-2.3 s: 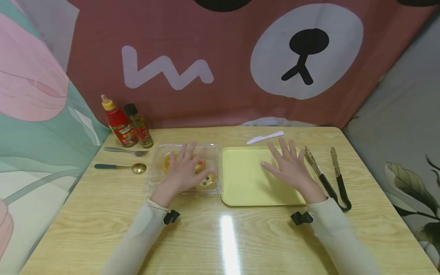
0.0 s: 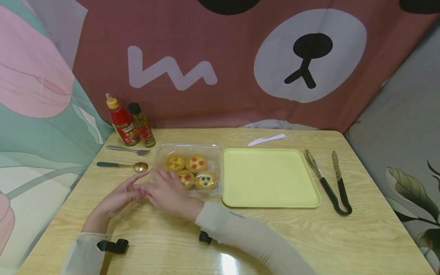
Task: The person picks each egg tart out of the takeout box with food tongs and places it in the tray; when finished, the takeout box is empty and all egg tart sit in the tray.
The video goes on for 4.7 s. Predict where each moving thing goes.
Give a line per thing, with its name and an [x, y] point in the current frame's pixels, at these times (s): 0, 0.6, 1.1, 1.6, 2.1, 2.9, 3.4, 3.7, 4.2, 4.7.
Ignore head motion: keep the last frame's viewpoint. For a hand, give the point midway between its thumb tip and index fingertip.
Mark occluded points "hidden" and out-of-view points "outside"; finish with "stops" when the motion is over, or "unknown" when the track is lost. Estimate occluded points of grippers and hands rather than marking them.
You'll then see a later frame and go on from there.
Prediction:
right hand: [145, 190] [146, 191] [145, 187] [146, 186] [147, 189] [148, 186] [147, 180] [147, 180] [144, 180] [176, 179]

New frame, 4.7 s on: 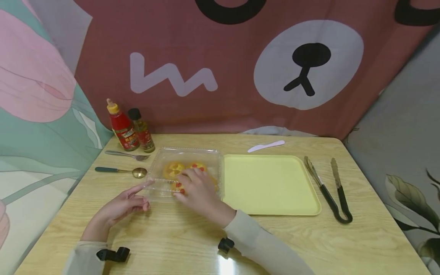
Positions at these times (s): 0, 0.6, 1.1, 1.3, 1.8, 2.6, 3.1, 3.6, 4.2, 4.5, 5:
clear plastic hinged takeout box: [186, 174] [186, 174] [185, 171] [185, 171] [185, 164] [188, 161] [189, 164] stops
left hand: [152, 190] [154, 188] [154, 191] [153, 192] [154, 192] [157, 177] stops
right hand: [176, 185] [178, 182] [183, 152] [188, 148] [221, 124] [224, 134] [223, 147] [234, 150] [295, 156] [337, 173] [334, 188]

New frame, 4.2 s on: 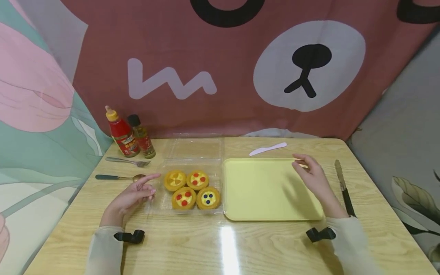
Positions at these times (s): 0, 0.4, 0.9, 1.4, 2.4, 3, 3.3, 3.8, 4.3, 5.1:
metal tongs with black handles: [342, 191] [342, 191] [334, 194] [322, 187] [293, 172] [259, 175] [239, 176] [216, 179] [204, 180] [199, 180]
right hand: [297, 159] [342, 176] [339, 192] unknown

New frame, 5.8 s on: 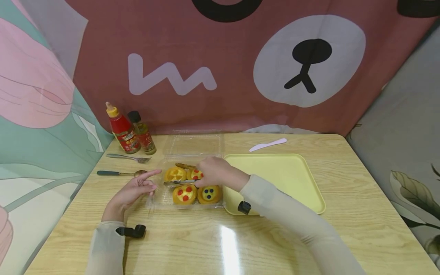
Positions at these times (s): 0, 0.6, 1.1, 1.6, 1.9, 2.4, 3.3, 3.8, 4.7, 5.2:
metal tongs with black handles: [198, 175] [198, 175] [198, 176] [201, 175] [203, 174] [219, 173] [267, 175] [280, 177] [279, 180] [287, 178]
egg tart with yellow fruit pieces: [175, 176] [175, 175] [175, 176] [176, 172] [174, 170] [188, 164] [235, 160] [250, 163] [251, 168] [252, 166]
right hand: [201, 182] [200, 181] [198, 179] [201, 177] [203, 176] [219, 174] [267, 175] [280, 178] [280, 180] [288, 178]

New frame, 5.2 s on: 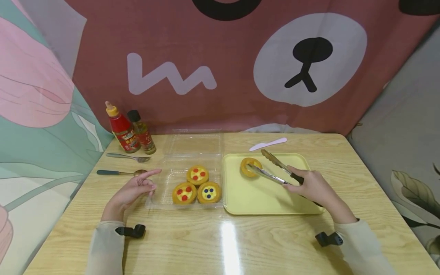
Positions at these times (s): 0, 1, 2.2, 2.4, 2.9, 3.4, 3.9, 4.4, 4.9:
metal tongs with black handles: [287, 177] [262, 173] [226, 174] stops
right hand: [288, 177] [261, 172] [225, 175] [225, 176] stops

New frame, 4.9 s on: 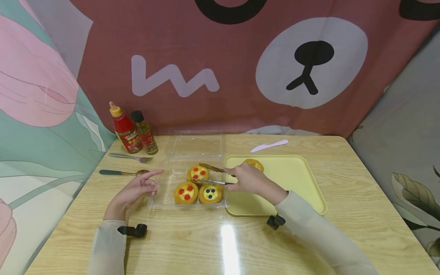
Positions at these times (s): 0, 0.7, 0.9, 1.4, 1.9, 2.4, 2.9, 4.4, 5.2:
metal tongs with black handles: [228, 178] [229, 177] [227, 177] [227, 177] [225, 178] [227, 179] [234, 177] [311, 185] [313, 187]
egg tart with red berries: [198, 174] [199, 173] [199, 174] [198, 174] [198, 175] [197, 173] [201, 166] [281, 168] [280, 170]
right hand: [226, 179] [227, 179] [226, 179] [226, 179] [224, 180] [225, 180] [234, 178] [314, 186] [314, 188]

